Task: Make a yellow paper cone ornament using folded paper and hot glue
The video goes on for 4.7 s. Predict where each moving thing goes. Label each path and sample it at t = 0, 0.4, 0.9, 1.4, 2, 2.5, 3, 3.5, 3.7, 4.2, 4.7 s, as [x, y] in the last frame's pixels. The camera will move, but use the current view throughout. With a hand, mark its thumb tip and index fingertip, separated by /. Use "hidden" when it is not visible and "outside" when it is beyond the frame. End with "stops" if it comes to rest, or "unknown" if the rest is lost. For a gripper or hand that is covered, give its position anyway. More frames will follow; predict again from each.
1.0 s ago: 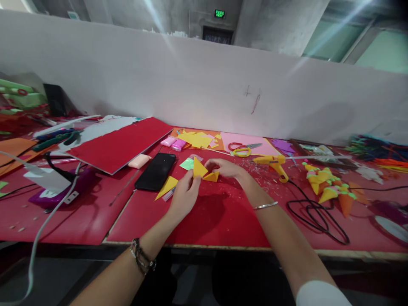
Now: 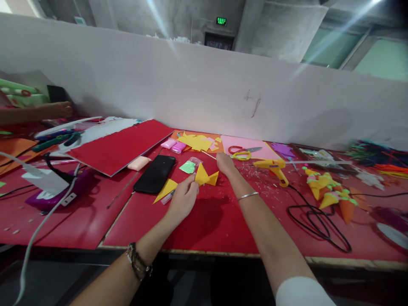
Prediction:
yellow paper triangle: [201, 175] [208, 179] [209, 157] [212, 162] [216, 175] [218, 174] [221, 172] [220, 173] [220, 172] [222, 174] [223, 173]
thin wooden stick: [210, 156] [221, 146] [224, 166] [223, 170] [232, 176] [235, 179] [236, 180] [236, 180] [236, 182] [235, 184] [230, 184]
left hand: [195, 185]/[195, 191] [202, 187]/[200, 195] [203, 160]/[202, 163] [207, 162]/[203, 170] [211, 181]/[211, 182] [215, 180]/[213, 187] [215, 172]/[208, 182] [214, 171]/[207, 181] [216, 177]/[209, 182] [218, 179]/[215, 182] [219, 179]/[216, 187]
right hand: [220, 160]/[217, 159] [229, 154]/[227, 159] [230, 169]/[223, 163] [227, 173]/[222, 169] [225, 177]/[219, 172] [219, 180]/[214, 178] [220, 179]/[221, 181] [219, 179]/[221, 182] [220, 178]/[220, 182] [220, 179]/[221, 189] [222, 179]/[224, 191]

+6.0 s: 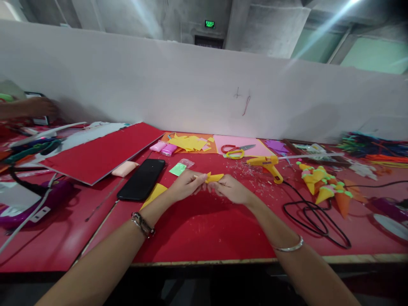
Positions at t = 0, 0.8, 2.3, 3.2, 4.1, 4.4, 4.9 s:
yellow paper triangle: [214, 178] [204, 180] [206, 179] [208, 176] [207, 174] [208, 169] [220, 165]
thin wooden stick: hidden [229, 191] [231, 186] [229, 185] [239, 180] [235, 181] [231, 175]
left hand: [207, 175]/[203, 192] [202, 167]/[199, 187] [206, 173]/[198, 187] [204, 174]/[198, 184] [205, 168]/[195, 183] [200, 162]/[199, 176] [205, 184]/[201, 171]
right hand: [209, 183]/[212, 194] [211, 181]/[204, 178] [208, 182]/[208, 182] [211, 179]/[210, 185] [212, 177]/[215, 176] [214, 174]/[217, 174] [225, 174]/[226, 157]

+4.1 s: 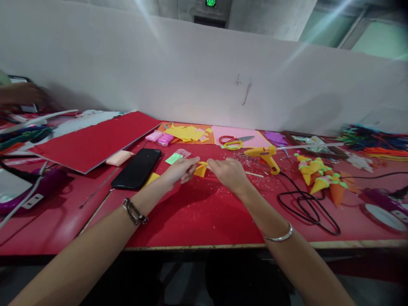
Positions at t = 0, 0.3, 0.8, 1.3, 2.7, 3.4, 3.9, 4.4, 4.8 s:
yellow paper triangle: [203, 163] [204, 159] [217, 156] [215, 165] stops
yellow paper triangle: [201, 172] [201, 172] [201, 172] [204, 168] [204, 155] [208, 158] stops
thin wooden stick: [235, 170] [231, 171] [228, 165] [224, 161] [218, 168] [218, 171] [218, 170] [220, 172] [224, 167]
left hand: [200, 157]/[190, 172] [195, 151]/[194, 165] [201, 174]/[198, 161] [200, 171]/[197, 170] [206, 159]/[209, 168] [207, 160]/[212, 174] [203, 159]/[204, 174] [198, 154]/[197, 172] [198, 154]/[198, 170]
right hand: [208, 166]/[211, 166] [209, 164]/[213, 164] [221, 164]/[223, 147] [217, 157]/[212, 153] [210, 161]/[209, 146] [208, 164]/[206, 153] [208, 164]/[207, 169] [209, 164]/[212, 173] [207, 166]/[209, 167]

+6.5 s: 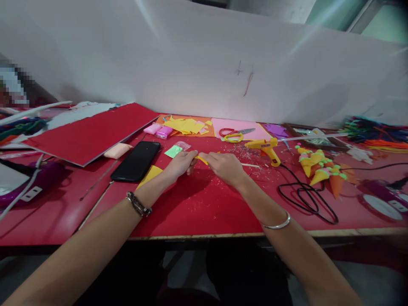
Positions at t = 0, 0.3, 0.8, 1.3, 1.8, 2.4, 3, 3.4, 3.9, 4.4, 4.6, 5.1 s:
yellow paper triangle: [202, 158] [208, 158] [199, 158] [202, 161] [200, 158] [205, 157] [205, 156] [202, 151] [195, 147] [202, 168] [204, 170] [206, 170]
thin wooden stick: [230, 162] [223, 163] [230, 164] [224, 167] [226, 165] [229, 161] [229, 161] [228, 160] [232, 150] [225, 163] stops
left hand: [198, 151]/[192, 164] [200, 156]/[193, 163] [199, 152]/[192, 164] [200, 154]/[192, 168] [200, 152]/[193, 163] [203, 152]/[194, 167] [202, 151]/[195, 164] [198, 150]/[197, 155] [192, 146]/[191, 150] [198, 164]/[199, 165] [200, 164]/[198, 167] [202, 169]/[204, 164]
right hand: [208, 162]/[199, 155] [204, 160]/[198, 159] [208, 162]/[202, 157] [202, 163]/[201, 165] [204, 161]/[207, 163] [206, 160]/[208, 160] [206, 159]/[207, 157] [208, 160]/[206, 150] [230, 152]/[224, 143] [209, 163]/[205, 154] [205, 173]/[200, 163] [209, 165]/[204, 154]

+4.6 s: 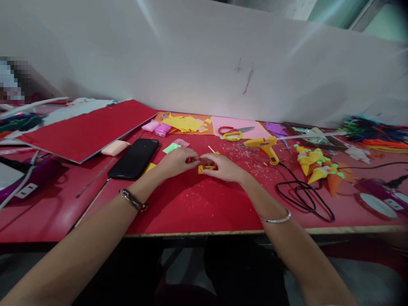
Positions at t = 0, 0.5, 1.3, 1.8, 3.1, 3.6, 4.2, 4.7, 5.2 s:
yellow paper triangle: hidden hidden hidden hidden hidden [213, 157] [212, 158] [204, 149] [200, 148]
yellow paper triangle: [203, 168] [204, 168] [202, 161] [203, 161] [202, 162] [204, 164] [205, 176] [204, 181] [204, 181]
left hand: [198, 162]/[196, 165] [200, 167]/[202, 162] [199, 166]/[198, 166] [200, 164]/[200, 165] [196, 162]/[197, 162] [197, 164]/[198, 165] [196, 172]/[202, 174] [204, 151]/[205, 163] [200, 152]/[197, 159]
right hand: [204, 171]/[198, 161] [207, 163]/[202, 152] [203, 167]/[201, 155] [209, 163]/[201, 158] [210, 161]/[211, 163] [219, 149]/[217, 149] [218, 155]/[218, 155] [207, 158]/[208, 161] [210, 155]/[209, 154]

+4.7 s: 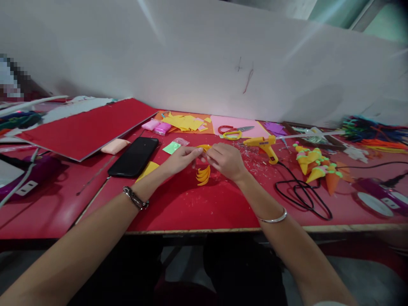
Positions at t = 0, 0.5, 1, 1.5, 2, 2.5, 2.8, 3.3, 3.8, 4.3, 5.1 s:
yellow paper triangle: [204, 148] [201, 147] [202, 146] [204, 148] [203, 150] [200, 157] stops
yellow paper triangle: [203, 176] [203, 176] [203, 176] [203, 176] [203, 176] [203, 176] [203, 176] [208, 177] [205, 176] [197, 168] [202, 153]
yellow hot glue gun: [263, 144] [263, 144] [263, 144] [263, 144] [263, 144] [263, 144] [263, 144] [263, 144] [263, 144] [263, 144] [269, 134]
left hand: [204, 150]/[205, 161] [200, 150]/[197, 157] [199, 153]/[198, 154] [199, 154]/[198, 154] [198, 154]/[197, 153] [193, 159]/[195, 157] [192, 156]/[193, 155] [206, 185]/[198, 182] [203, 187]/[197, 180] [199, 179]/[193, 182] [189, 156]/[192, 155]
right hand: [207, 156]/[208, 160] [210, 154]/[210, 153] [209, 153]/[210, 145] [209, 155]/[209, 147] [216, 148]/[213, 149] [216, 150]/[213, 153] [217, 158]/[209, 157] [214, 169]/[204, 168] [210, 167]/[203, 167] [249, 166]/[257, 172] [262, 143]/[263, 146]

